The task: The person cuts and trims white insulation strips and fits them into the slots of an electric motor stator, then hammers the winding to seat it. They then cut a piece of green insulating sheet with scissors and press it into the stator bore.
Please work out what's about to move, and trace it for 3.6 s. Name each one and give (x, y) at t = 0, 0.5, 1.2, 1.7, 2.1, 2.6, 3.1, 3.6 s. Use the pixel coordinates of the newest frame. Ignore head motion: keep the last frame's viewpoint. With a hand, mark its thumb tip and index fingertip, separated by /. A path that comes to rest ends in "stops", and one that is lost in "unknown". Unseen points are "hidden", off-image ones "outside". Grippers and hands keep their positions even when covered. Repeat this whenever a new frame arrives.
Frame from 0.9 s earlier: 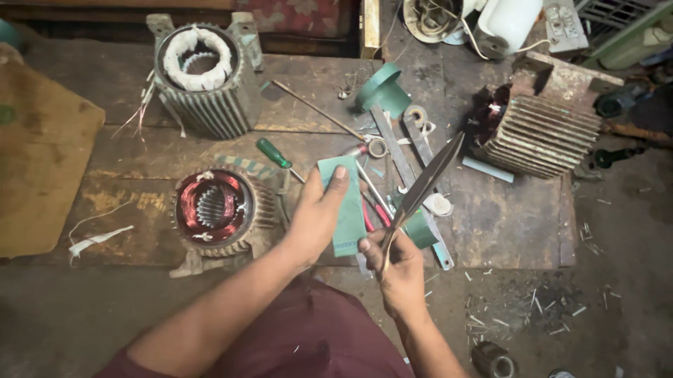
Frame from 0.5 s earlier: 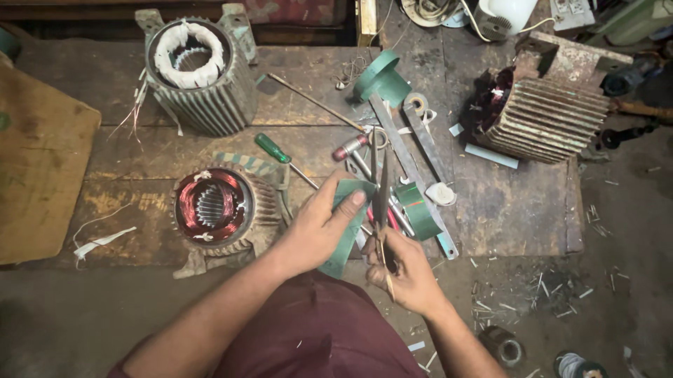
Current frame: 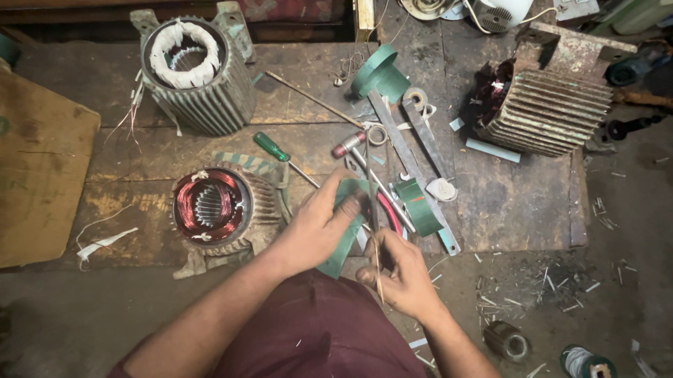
large metal scissors: (374, 220) (392, 227) (410, 195) (377, 220) (384, 227) (380, 234) (357, 203) hidden
green insulating sheet piece: (346, 225) (335, 231) (365, 227) (352, 230) (344, 235) (318, 243) (311, 286) (195, 197)
left hand: (358, 198)/(354, 176) (363, 210)/(356, 179) (366, 198)/(362, 186) (357, 193)/(360, 184) (364, 201)/(358, 180) (346, 213)/(344, 207) (301, 281)/(319, 269) (166, 214)/(148, 181)
right hand: (355, 275)/(374, 259) (387, 276)/(397, 273) (369, 241)/(376, 246) (364, 279)/(375, 261) (374, 289)/(383, 276) (381, 284)/(393, 284) (365, 201)/(373, 198) (252, 182)/(251, 168)

